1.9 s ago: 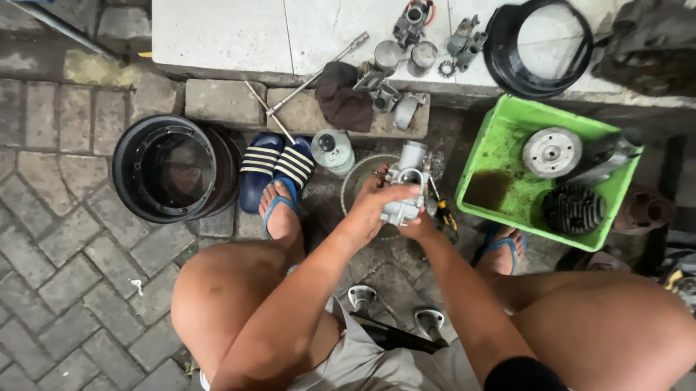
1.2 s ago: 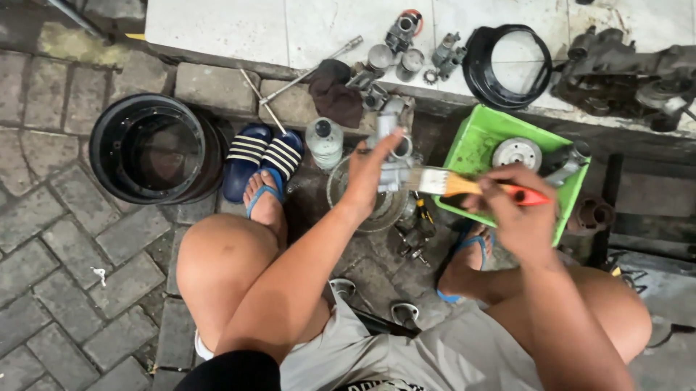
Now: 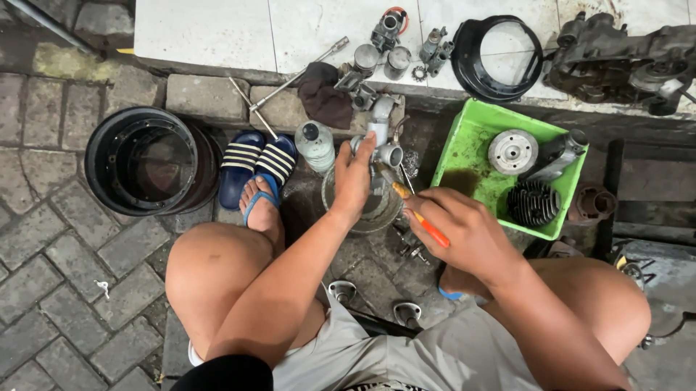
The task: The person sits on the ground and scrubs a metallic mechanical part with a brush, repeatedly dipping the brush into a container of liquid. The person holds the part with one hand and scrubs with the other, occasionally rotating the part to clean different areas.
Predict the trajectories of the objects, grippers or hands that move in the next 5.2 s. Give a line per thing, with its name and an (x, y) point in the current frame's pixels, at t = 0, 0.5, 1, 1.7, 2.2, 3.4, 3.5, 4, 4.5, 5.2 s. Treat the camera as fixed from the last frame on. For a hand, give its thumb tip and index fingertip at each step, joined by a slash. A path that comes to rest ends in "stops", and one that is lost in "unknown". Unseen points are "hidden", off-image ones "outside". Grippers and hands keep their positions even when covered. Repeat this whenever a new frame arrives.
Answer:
orange-handled paintbrush: (412, 205) (414, 206) (415, 208) (425, 199) (431, 193) (442, 178) (443, 175) (445, 175) (437, 176) (449, 178)
left hand: (372, 135)/(344, 144) (359, 132)/(339, 144) (348, 134)/(348, 130) (343, 134)/(355, 137) (346, 133)/(356, 138) (371, 149)/(372, 156) (372, 151)/(372, 155) (379, 153)/(381, 149) (388, 157)/(376, 132) (373, 151)/(381, 137)
right hand: (410, 213)/(410, 206) (410, 214)/(405, 208) (410, 211)/(405, 209) (425, 200)/(420, 199) (429, 191)/(425, 189) (436, 176)/(434, 173) (443, 173)/(441, 175) (444, 172)/(442, 174) (433, 175)/(429, 171) (446, 179)/(441, 176)

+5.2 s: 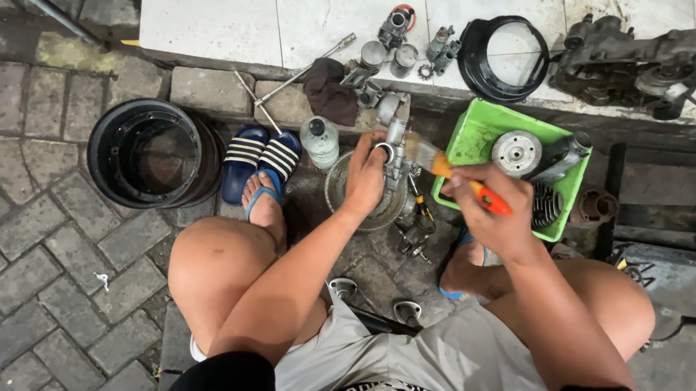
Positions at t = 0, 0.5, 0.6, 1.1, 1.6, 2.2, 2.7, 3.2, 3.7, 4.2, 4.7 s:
silver metal carburetor: (394, 155) (397, 159) (394, 155) (393, 154) (392, 155) (392, 161) (393, 161) (394, 160) (394, 155) (380, 145) (377, 142)
orange-handled paintbrush: (456, 175) (460, 165) (451, 171) (455, 174) (457, 173) (458, 169) (456, 171) (454, 176) (447, 183) (431, 195) (420, 200)
left hand: (378, 148)/(387, 133) (375, 148)/(391, 135) (374, 146)/(391, 134) (377, 149)/(388, 134) (379, 150)/(391, 133) (373, 146)/(394, 143) (376, 146)/(397, 142) (377, 148)/(394, 138) (371, 151)/(386, 138) (364, 147)/(372, 133) (367, 144)/(365, 129)
right hand: (453, 176)/(448, 173) (453, 167)/(452, 161) (444, 172)/(442, 166) (456, 172)/(454, 169) (457, 168)/(450, 170) (459, 163)/(453, 164) (457, 164)/(449, 166) (456, 168)/(448, 171) (444, 181)/(439, 183) (426, 195)/(421, 192) (419, 207)/(414, 201)

